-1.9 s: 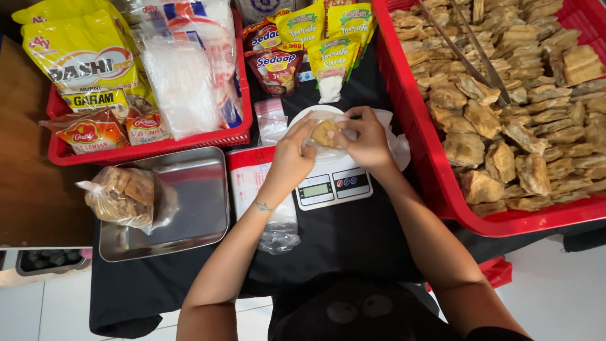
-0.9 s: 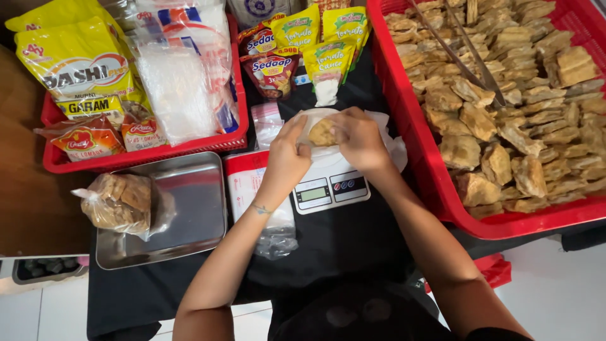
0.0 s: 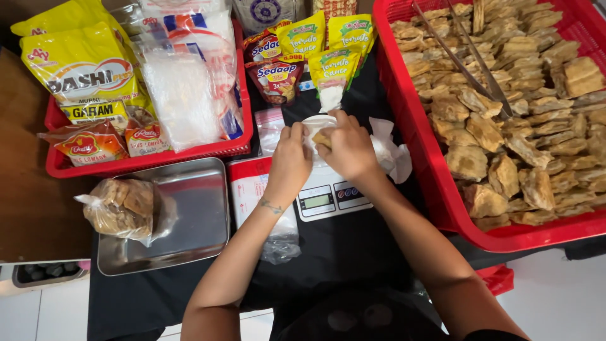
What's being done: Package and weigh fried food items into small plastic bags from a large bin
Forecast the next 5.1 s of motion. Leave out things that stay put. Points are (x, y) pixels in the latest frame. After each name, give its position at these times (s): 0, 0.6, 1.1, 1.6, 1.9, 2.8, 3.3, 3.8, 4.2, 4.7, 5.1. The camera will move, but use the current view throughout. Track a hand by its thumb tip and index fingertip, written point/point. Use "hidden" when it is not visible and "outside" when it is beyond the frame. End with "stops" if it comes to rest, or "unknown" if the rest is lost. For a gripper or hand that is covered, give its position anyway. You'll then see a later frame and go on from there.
small clear plastic bag: (319, 135) (320, 140) (320, 139) (329, 141) stops
golden fried food piece: (479, 102) (479, 102) (479, 102) (479, 102) (479, 102) (479, 102) (479, 102) (489, 98) (495, 95) (470, 92) (432, 129)
left hand: (306, 149)/(305, 135) (304, 148)/(314, 134) (309, 146)/(315, 126) (311, 147)/(319, 124) (311, 151)/(317, 124) (315, 150)/(326, 131) (316, 150)/(326, 132) (316, 150)/(326, 131) (317, 149)/(316, 125) stops
right hand: (319, 150)/(322, 136) (327, 146)/(330, 135) (324, 144)/(324, 135) (366, 134)/(361, 113) (427, 169)/(427, 153) (481, 121)/(498, 97) (479, 114)/(487, 102) (493, 106)/(508, 96) (489, 98)/(510, 94) (489, 93)/(492, 93) (449, 137)/(431, 128)

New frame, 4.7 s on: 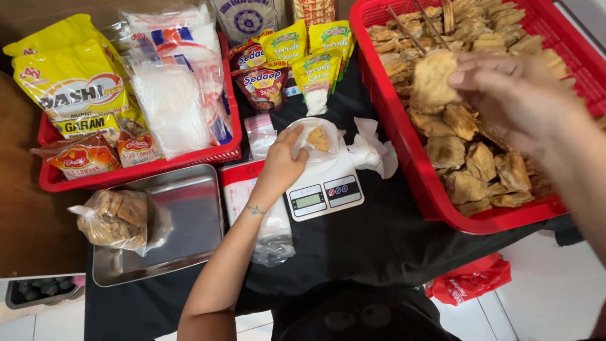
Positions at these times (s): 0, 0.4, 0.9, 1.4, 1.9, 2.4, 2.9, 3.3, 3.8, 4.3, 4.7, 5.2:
golden fried food piece: (435, 81) (397, 113) (337, 99) (336, 106) (334, 108) (330, 110) (329, 111) (327, 114) (309, 138) stops
right hand: (454, 81)/(457, 81) (415, 120)/(399, 114) (346, 105)/(335, 99) (344, 108)/(338, 103) (341, 108)/(336, 103) (340, 113)/(334, 111) (338, 114)/(332, 114) (336, 117)/(332, 115) (318, 143)/(323, 138) (309, 148)/(309, 142) (307, 147)/(309, 141) (314, 137)/(311, 125)

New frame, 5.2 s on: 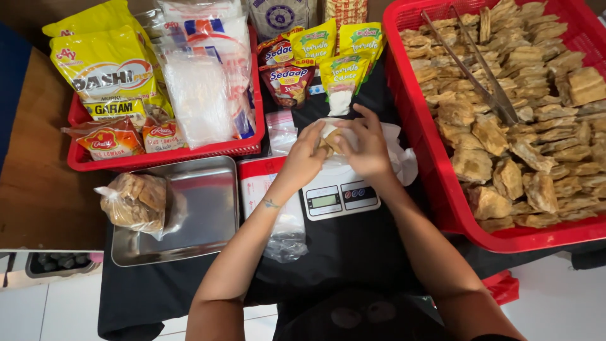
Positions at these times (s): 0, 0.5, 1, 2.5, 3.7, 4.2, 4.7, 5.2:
golden fried food piece: (455, 112) (455, 112) (455, 112) (455, 112) (461, 97) (471, 83) (441, 93) (383, 144)
left hand: (322, 150)/(324, 122) (315, 149)/(328, 121) (320, 149)/(338, 140) (322, 146)/(333, 139) (322, 143)/(321, 127) (324, 140)/(319, 126) (317, 139)/(325, 133) (318, 138)/(329, 131)
right hand: (336, 137)/(335, 125) (353, 135)/(337, 121) (349, 129)/(344, 118) (479, 125)/(468, 100) (472, 105)/(478, 91) (483, 80)/(492, 76) (456, 97)/(460, 103) (398, 150)/(406, 174)

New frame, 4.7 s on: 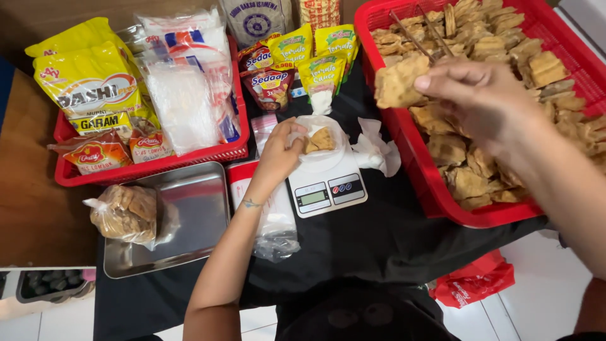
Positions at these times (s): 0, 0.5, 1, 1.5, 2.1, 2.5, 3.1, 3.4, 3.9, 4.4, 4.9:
small clear plastic bag: (319, 138) (318, 138) (317, 138) (318, 139) (318, 140) (312, 146) (309, 134) (308, 134) (302, 133) (304, 131) (312, 133)
golden fried food piece: (401, 81) (354, 132) (328, 100) (328, 105) (326, 116) (320, 131) (310, 137) (308, 138) (305, 138) (307, 137) (314, 136)
left hand: (299, 139)/(306, 132) (300, 138)/(310, 131) (298, 139)/(303, 120) stops
right hand: (416, 84)/(420, 89) (368, 138)/(378, 159) (336, 107)/(353, 127) (337, 109)/(354, 130) (335, 124)/(341, 114) (342, 140)/(333, 134) (318, 132)/(317, 125) (321, 131)/(319, 134) (310, 126)/(315, 133) (311, 133)/(318, 136) (323, 139)/(319, 127)

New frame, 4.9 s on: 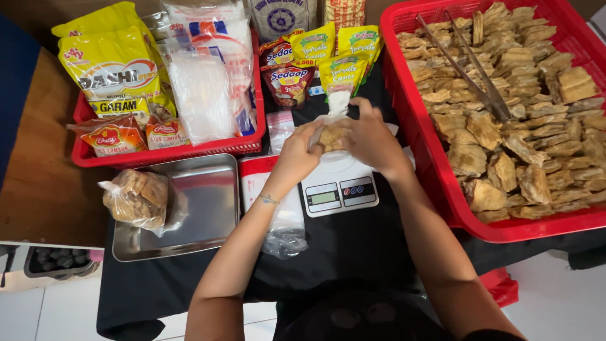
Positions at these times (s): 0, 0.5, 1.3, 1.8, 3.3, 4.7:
golden fried food piece: (525, 150) (525, 150) (525, 150) (525, 150) (529, 150) (463, 104)
left hand: (317, 146)/(325, 121) (318, 144)/(324, 118) (329, 159)/(326, 130) (329, 151)/(331, 128) (327, 153)/(335, 134) (329, 151)/(324, 125)
right hand: (342, 141)/(339, 129) (347, 136)/(338, 111) (334, 141)/(333, 122) (350, 141)/(351, 123) (518, 153)/(534, 135) (474, 108)/(472, 127)

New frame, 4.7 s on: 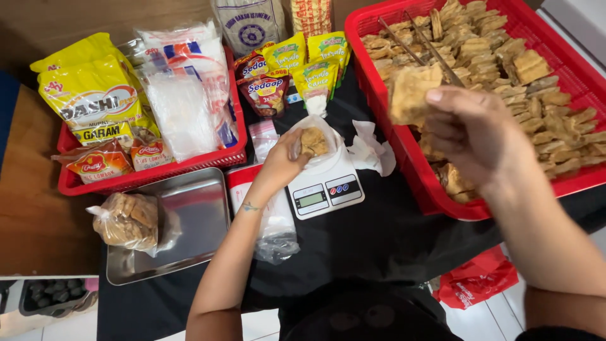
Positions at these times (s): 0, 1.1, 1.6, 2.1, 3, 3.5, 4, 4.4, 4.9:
golden fried food piece: (414, 94) (317, 106) (315, 116) (311, 135) (309, 141) (311, 141) (309, 140) (308, 137) (309, 144)
left hand: (308, 153)/(301, 129) (305, 158)/(300, 124) (303, 158)/(299, 124) (305, 159)/(301, 125) (306, 162)/(301, 128) (299, 151)/(303, 129) (293, 150)/(299, 127) (293, 150)/(295, 125) (297, 144)/(303, 134)
right hand: (426, 97)/(427, 114) (327, 112)/(321, 107) (324, 118)/(319, 114) (321, 132)/(319, 122) (317, 160)/(316, 153) (313, 162)/(312, 148) (324, 135)/(308, 124) (326, 129)/(305, 121) (305, 147)/(301, 135)

